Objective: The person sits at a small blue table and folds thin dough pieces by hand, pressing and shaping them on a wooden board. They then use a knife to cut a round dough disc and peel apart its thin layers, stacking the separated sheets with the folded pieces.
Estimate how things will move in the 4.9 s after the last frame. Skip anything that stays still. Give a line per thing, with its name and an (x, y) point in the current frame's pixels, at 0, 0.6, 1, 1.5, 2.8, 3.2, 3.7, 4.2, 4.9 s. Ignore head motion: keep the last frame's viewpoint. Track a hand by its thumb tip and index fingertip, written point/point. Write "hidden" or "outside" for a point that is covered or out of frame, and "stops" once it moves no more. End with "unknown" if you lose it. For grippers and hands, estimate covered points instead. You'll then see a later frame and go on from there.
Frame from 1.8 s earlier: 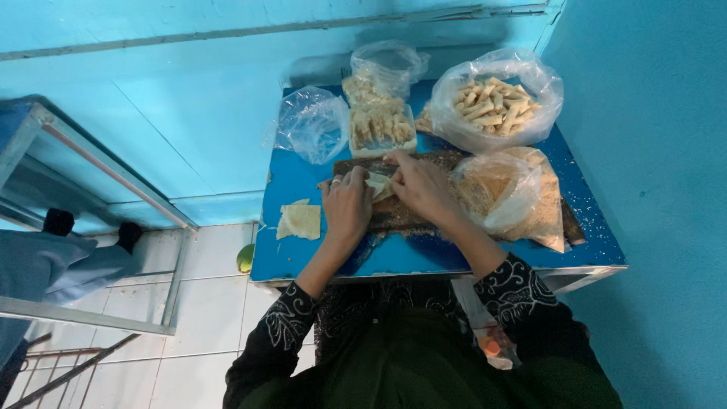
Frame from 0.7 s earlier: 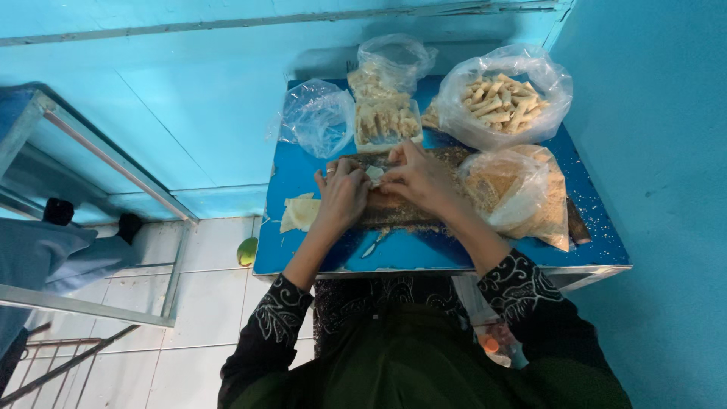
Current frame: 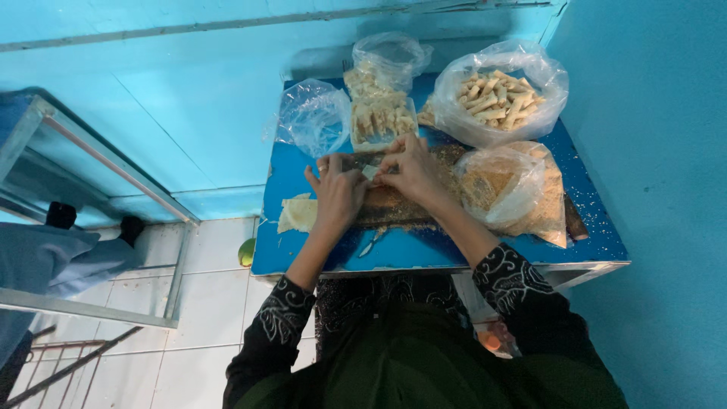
thin pale dough wrapper: (369, 173) (372, 179) (372, 179) (373, 182) (370, 176) (410, 191) hidden hidden hidden
thin pale dough wrapper: (298, 214) (298, 214) (298, 214) (298, 214) (298, 214) (303, 213) (310, 212) (358, 199) (371, 158)
thin pale dough wrapper: hidden hidden hidden hidden hidden hidden hidden (359, 203) (375, 163)
half-round dough scrap: hidden hidden hidden hidden hidden hidden hidden (357, 202) (325, 199)
left hand: (366, 182)/(361, 180) (367, 183)/(362, 180) (367, 184)/(360, 182) (366, 192)/(366, 188) (340, 163)/(340, 157) (336, 169)/(333, 161) (306, 212)/(297, 201) (354, 197)/(346, 180) (327, 201)/(320, 192)
right hand: (376, 182)/(382, 174) (380, 187)/(385, 180) (381, 194)/(386, 186) (378, 189)/(383, 181) (375, 176)/(380, 172) (416, 192)/(419, 190) (439, 163)/(439, 133) (362, 193)/(359, 158) (391, 146)/(389, 116)

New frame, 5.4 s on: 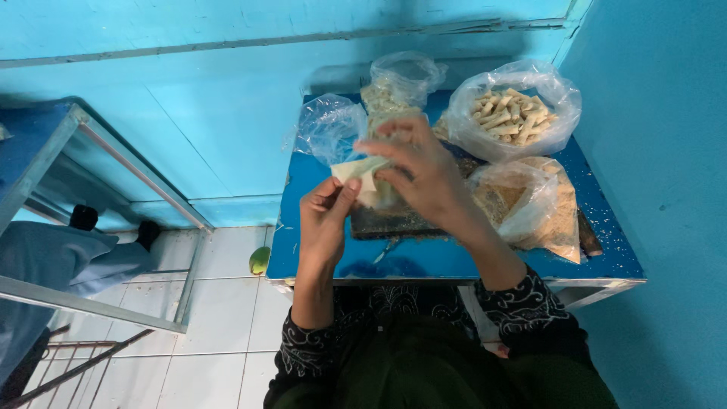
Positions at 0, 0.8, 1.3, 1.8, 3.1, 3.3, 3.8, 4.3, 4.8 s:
thin pale dough wrapper: (363, 178) (345, 204) (376, 201) (385, 202) stops
thin pale dough wrapper: (374, 186) (388, 203) (399, 214) stops
left hand: (354, 184)/(363, 188) (338, 195)/(326, 185) (362, 197)/(360, 182) (366, 209)/(367, 199) (388, 220)/(391, 209) (387, 222)/(391, 209) (376, 221)/(387, 207) (368, 217)/(371, 201) (365, 211)/(357, 211)
right hand: (380, 174)/(371, 149) (381, 191)/(375, 173) (387, 190)/(383, 163) (390, 204)/(389, 167) (425, 201)/(394, 183) (426, 185)/(398, 166) (516, 198)/(479, 162) (527, 206)/(495, 165) (452, 190)/(453, 155)

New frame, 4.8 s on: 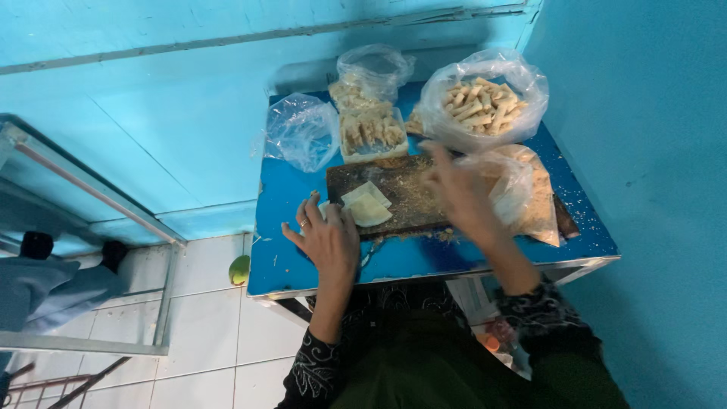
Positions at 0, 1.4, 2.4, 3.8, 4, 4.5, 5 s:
thin pale dough wrapper: (366, 202) (364, 199) (364, 193) (365, 188) stops
left hand: (344, 211)/(336, 211) (356, 210)/(354, 208) (358, 204)/(352, 203) (355, 204)/(356, 200) (357, 205)/(357, 201) (352, 196)/(355, 188) (352, 196)/(342, 187)
right hand: (429, 182)/(427, 147) (376, 213)/(374, 204) (371, 211)/(376, 201) (370, 206)/(375, 199) (370, 198)/(375, 192) (366, 188)/(369, 183) (370, 193)/(375, 185)

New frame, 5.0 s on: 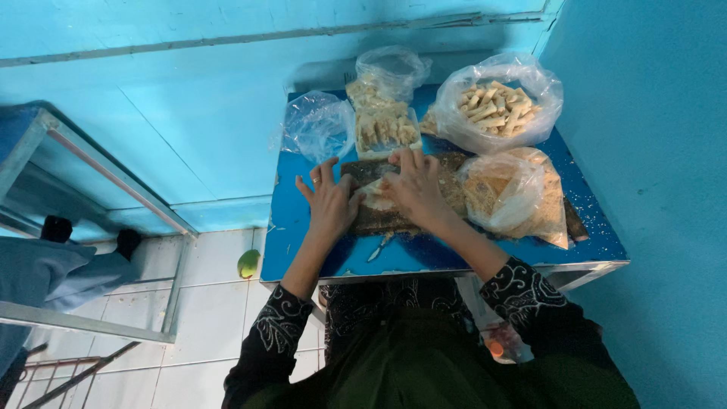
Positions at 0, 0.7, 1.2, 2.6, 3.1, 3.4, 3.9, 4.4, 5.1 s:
thin pale dough wrapper: (378, 202) (381, 194) (387, 197) (378, 197) (375, 199) (372, 199) (371, 192) (368, 191) (369, 203)
left hand: (363, 195)/(353, 185) (364, 193)/(359, 188) (378, 175)/(383, 167) (368, 200)/(362, 188) (365, 201)/(362, 197) (362, 211)/(362, 207) (368, 199)/(363, 194) (363, 199)/(359, 193) (368, 210)/(360, 206)
right hand: (381, 193)/(386, 185) (523, 97)/(515, 77) (499, 197)/(484, 174) (392, 195)/(402, 190) (379, 200)/(380, 192) (381, 203)/(386, 198) (378, 196)/(383, 191) (373, 195)/(375, 192) (374, 209)/(378, 201)

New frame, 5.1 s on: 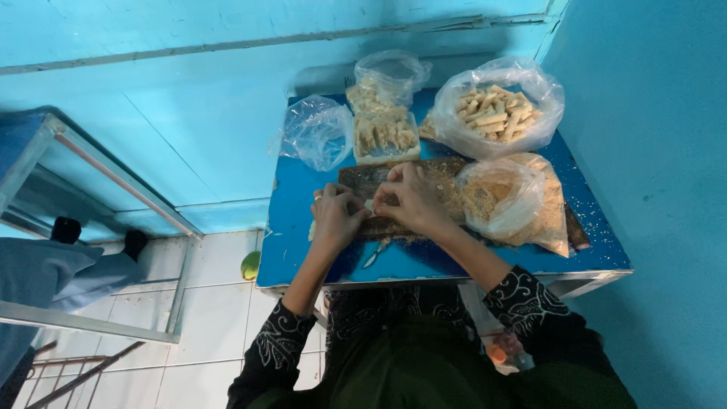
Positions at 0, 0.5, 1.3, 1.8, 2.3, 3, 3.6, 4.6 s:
thin pale dough wrapper: (370, 207) (371, 212) (372, 209) (370, 205) (367, 206) (374, 192) (355, 199) (347, 202)
left hand: (369, 214)/(361, 209) (366, 216)/(362, 210) (365, 215)/(361, 208) (357, 200)/(352, 194) (371, 210)/(363, 201) (367, 204)/(373, 202) (349, 206)/(351, 204) (352, 208)/(343, 199)
right hand: (374, 213)/(379, 204) (377, 212)/(385, 207) (377, 208)/(385, 202) (375, 195)/(380, 189) (377, 206)/(381, 199) (377, 203)/(372, 165) (392, 177)/(385, 146) (399, 184)/(375, 178)

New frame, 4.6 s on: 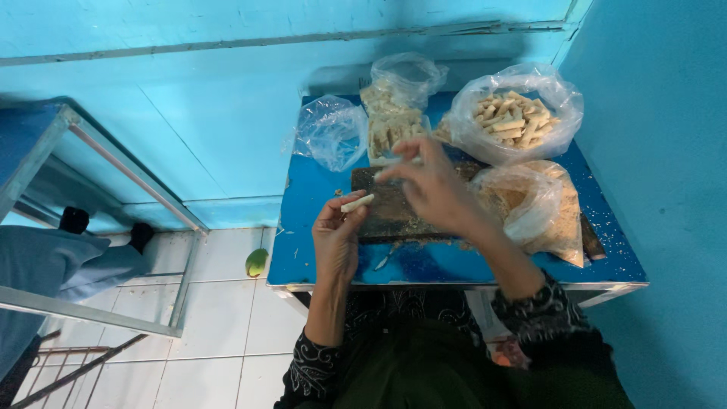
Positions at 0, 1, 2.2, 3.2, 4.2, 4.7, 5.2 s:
thin pale dough wrapper: (357, 203) (391, 212) hidden hidden hidden hidden hidden
half-round dough scrap: (327, 227) (327, 227) (334, 222) (330, 193) stops
left hand: (361, 209)/(353, 199) (390, 217)/(391, 207) (327, 229)/(313, 217) (311, 217)/(314, 193) (382, 228)/(371, 222) (326, 213)/(315, 205) (289, 220)/(302, 204)
right hand: (411, 187)/(387, 179) (402, 220)/(393, 193) (510, 125)/(524, 93) (413, 232)/(417, 209) (418, 217)/(428, 210) (416, 219)/(429, 219) (415, 222)/(421, 215)

